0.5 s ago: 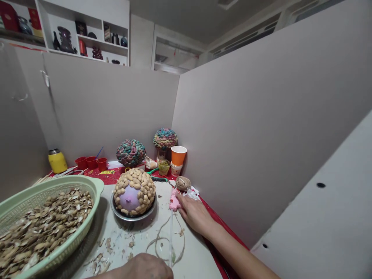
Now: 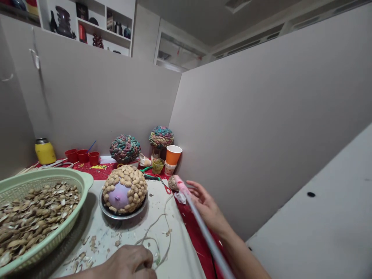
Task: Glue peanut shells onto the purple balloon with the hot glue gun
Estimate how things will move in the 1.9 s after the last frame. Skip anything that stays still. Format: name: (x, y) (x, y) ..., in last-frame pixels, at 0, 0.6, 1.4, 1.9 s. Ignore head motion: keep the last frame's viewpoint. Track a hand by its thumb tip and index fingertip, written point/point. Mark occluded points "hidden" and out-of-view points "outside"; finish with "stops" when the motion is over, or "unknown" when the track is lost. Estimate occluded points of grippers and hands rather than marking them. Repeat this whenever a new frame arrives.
pink hot glue gun: (182, 187) (175, 186) (156, 206) (159, 208)
long translucent glue stick: (208, 236) (220, 214) (195, 237) (197, 243)
left hand: outside (148, 268)/(146, 277) (138, 211)/(129, 213) (137, 209)/(132, 210)
right hand: (189, 192)/(185, 183) (162, 193)/(163, 195) (140, 216)/(142, 217) (142, 212)/(147, 219)

